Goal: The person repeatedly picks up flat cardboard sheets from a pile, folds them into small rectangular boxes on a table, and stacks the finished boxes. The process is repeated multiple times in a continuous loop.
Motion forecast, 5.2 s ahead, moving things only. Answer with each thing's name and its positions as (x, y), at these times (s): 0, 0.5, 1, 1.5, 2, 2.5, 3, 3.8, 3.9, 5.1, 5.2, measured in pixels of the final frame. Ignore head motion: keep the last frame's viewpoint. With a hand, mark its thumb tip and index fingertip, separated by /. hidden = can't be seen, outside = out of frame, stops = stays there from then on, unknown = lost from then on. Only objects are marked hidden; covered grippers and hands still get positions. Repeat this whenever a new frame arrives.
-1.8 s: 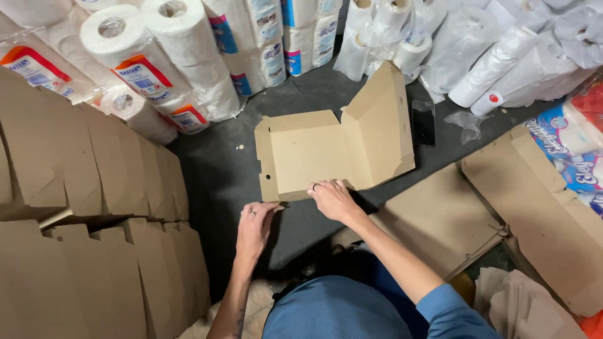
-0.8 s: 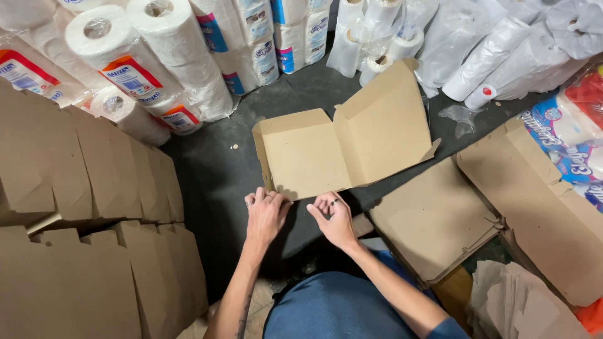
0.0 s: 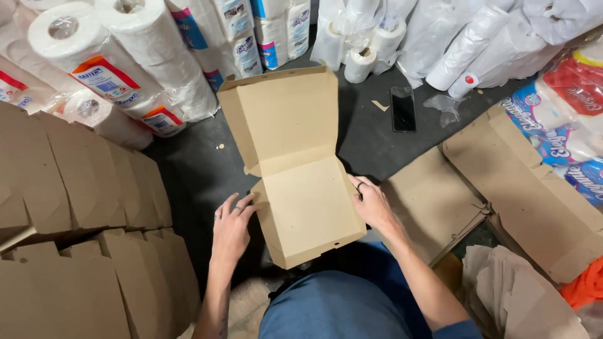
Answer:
brown cardboard box: (297, 169) (272, 159) (260, 153) (259, 153) (267, 153) (288, 153) (284, 153) (280, 152) (279, 151) (279, 129) (280, 126)
left hand: (242, 226)/(260, 211) (297, 215)/(286, 210) (301, 192)/(291, 191) (301, 192)/(292, 190) (272, 215)/(270, 196) (265, 203)/(264, 205) (265, 203)/(267, 204) (263, 203)/(267, 201) (263, 203)/(266, 201) (299, 208)/(300, 200) (296, 205)/(292, 200)
right hand: (355, 196)/(348, 174) (330, 192)/(327, 173) (353, 194)/(354, 191) (343, 188)/(346, 189) (358, 181)/(362, 181) (319, 201)/(317, 192) (301, 191)/(304, 189) (294, 193)/(297, 195) (296, 192)/(298, 195) (315, 207)/(313, 201) (312, 205)/(312, 199)

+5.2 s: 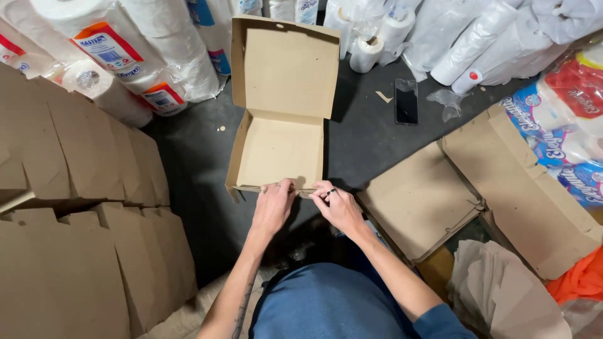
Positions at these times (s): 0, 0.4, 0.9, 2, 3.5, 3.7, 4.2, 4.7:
brown cardboard box: (285, 115) (282, 116) (270, 115) (268, 116) (286, 141) (285, 143) (278, 145) (278, 146)
left hand: (297, 195)/(293, 189) (235, 203)/(246, 191) (238, 194)/(242, 191) (251, 194)/(254, 191) (235, 173)/(235, 177) (241, 176)/(233, 182) (250, 180)/(244, 186) (253, 181)/(247, 185)
right hand: (313, 196)/(313, 189) (307, 194)/(307, 183) (316, 190)/(314, 187) (318, 173)/(316, 165) (325, 169)/(333, 166) (321, 175)/(332, 170) (315, 180)/(330, 179) (322, 177)/(332, 182)

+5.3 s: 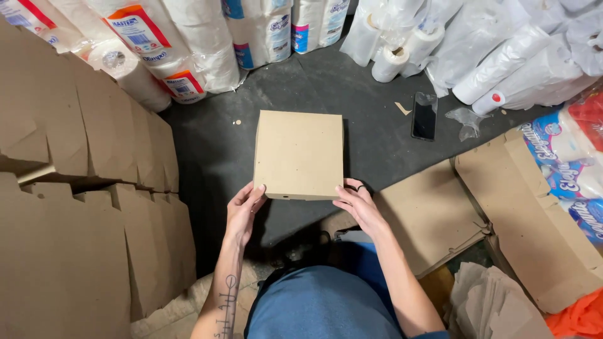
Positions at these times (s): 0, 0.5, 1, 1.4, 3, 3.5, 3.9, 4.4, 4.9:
brown cardboard box: (300, 155) (188, 167) outside outside hidden hidden hidden hidden hidden
flat die-cut cardboard sheet: (528, 217) hidden hidden hidden (543, 212) outside outside (347, 144) (321, 155)
left hand: (266, 186)/(258, 183) (237, 220)/(236, 210) (250, 223)/(245, 219) (257, 228)/(254, 228) unknown
right hand: (336, 184)/(343, 182) (307, 226)/(290, 171) outside/(18, 300) outside (477, 212)/(487, 206) outside outside/(574, 168) (283, 190)/(277, 190) (330, 209)/(333, 193)

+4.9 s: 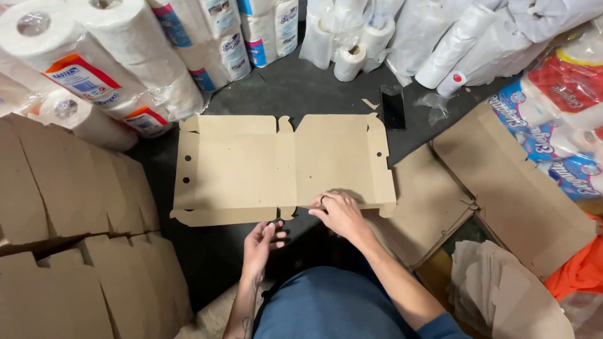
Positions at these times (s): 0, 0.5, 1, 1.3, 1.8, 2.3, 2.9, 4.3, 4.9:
flat die-cut cardboard sheet: (285, 169) (286, 164) (285, 167) (285, 170) (285, 170) (285, 169) (288, 169) (315, 166) (308, 181)
left hand: (272, 225)/(273, 220) (285, 198)/(278, 195) (283, 204)/(265, 195) (290, 217)/(271, 200) (289, 208)/(267, 201) (287, 203)/(266, 201) (287, 207)/(265, 203) (305, 213)/(281, 187) (258, 249)/(260, 215)
right hand: (310, 218)/(310, 201) (322, 194)/(319, 194) (302, 208)/(303, 198) (300, 211)/(298, 209) (312, 209)/(312, 206) (320, 201)/(314, 199) (339, 200)/(336, 192) (357, 255)/(364, 248) (387, 208)/(396, 187)

